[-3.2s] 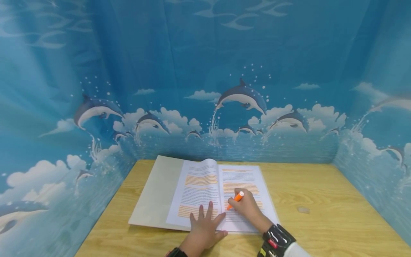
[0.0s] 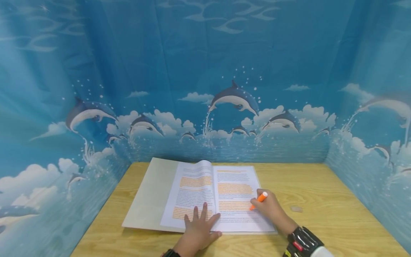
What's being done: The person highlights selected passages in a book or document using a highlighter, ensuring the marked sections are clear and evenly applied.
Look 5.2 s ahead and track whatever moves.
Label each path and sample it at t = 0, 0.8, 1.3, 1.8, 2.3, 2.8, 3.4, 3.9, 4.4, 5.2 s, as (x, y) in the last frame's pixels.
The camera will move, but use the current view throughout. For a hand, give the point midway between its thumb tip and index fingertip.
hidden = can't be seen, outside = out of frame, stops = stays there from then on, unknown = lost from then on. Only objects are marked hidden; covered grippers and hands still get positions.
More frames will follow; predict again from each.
orange highlighter: (259, 201) (266, 201) (267, 201) (266, 201) (241, 197) (228, 202) (226, 203) (227, 204) (230, 203) (238, 204)
right hand: (256, 203) (262, 203) (264, 203) (263, 201) (237, 198) (225, 203) (224, 204) (225, 205) (228, 205) (236, 205)

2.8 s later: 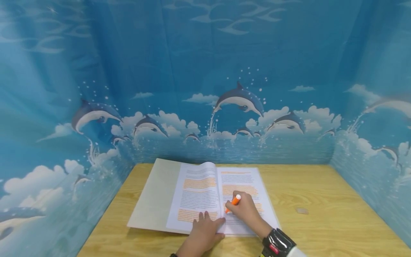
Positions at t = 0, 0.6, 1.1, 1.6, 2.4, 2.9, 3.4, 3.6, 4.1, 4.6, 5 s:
orange highlighter: (233, 204) (232, 205) (232, 205) (235, 205) (243, 205) (249, 206) (256, 206) (258, 206) (268, 205) stops
right hand: (231, 205) (229, 206) (230, 206) (234, 207) (241, 207) (247, 207) (254, 207) (256, 208) (264, 207) stops

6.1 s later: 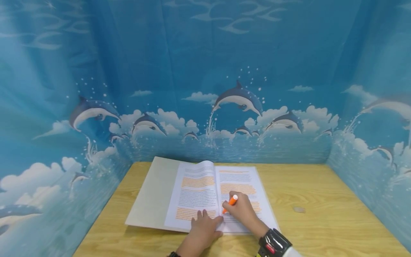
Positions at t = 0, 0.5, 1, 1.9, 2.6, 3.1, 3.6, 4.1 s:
orange highlighter: (231, 203) (230, 204) (231, 206) (234, 206) (236, 206) (240, 206) (243, 206) (247, 206)
right hand: (229, 205) (228, 205) (229, 207) (233, 208) (235, 207) (238, 208) (241, 207) (245, 207)

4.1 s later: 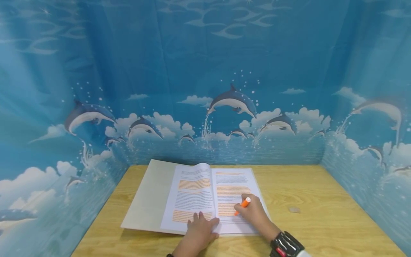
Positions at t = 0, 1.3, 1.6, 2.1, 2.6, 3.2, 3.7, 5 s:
orange highlighter: (243, 206) (254, 205) (258, 205) (262, 206) (265, 205) (265, 206) (237, 203) (227, 207)
right hand: (241, 208) (252, 207) (255, 207) (259, 207) (262, 207) (262, 207) (236, 205) (226, 209)

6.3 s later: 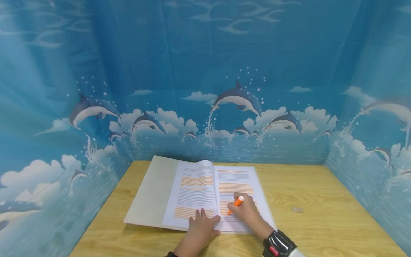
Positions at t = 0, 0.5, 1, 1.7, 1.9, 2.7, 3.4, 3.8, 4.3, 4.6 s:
orange highlighter: (236, 205) (240, 205) (244, 205) (244, 205) (244, 206) (266, 194) (305, 185) (312, 186) (317, 192) (319, 194)
left hand: (218, 226) (218, 226) (219, 227) (218, 226) (219, 227) (218, 223) (277, 214) (296, 211) stops
right hand: (234, 207) (237, 207) (242, 207) (243, 207) (242, 206) (259, 194) (297, 183) (304, 184) (310, 189) (312, 191)

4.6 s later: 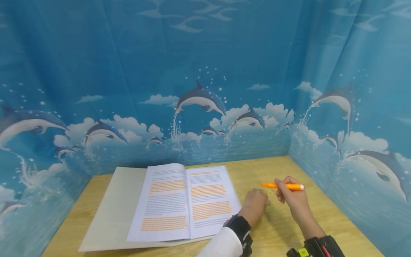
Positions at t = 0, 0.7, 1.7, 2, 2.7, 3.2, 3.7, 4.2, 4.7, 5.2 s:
orange highlighter: (283, 186) (275, 188) (225, 209) (223, 210) (217, 215) (218, 219) (217, 221) (216, 224) (234, 201) (266, 189)
clear highlighter cap: (268, 202) (236, 207) (192, 211) (194, 213) (198, 218) (200, 222) (200, 224) (195, 228) (219, 196) (260, 181)
left hand: (265, 204) (234, 210) (194, 212) (195, 215) (200, 218) (200, 223) (199, 227) (196, 229) (194, 218) (194, 229)
right hand: (277, 185) (268, 187) (220, 210) (219, 211) (217, 216) (219, 219) (217, 221) (215, 225) (237, 205) (267, 197)

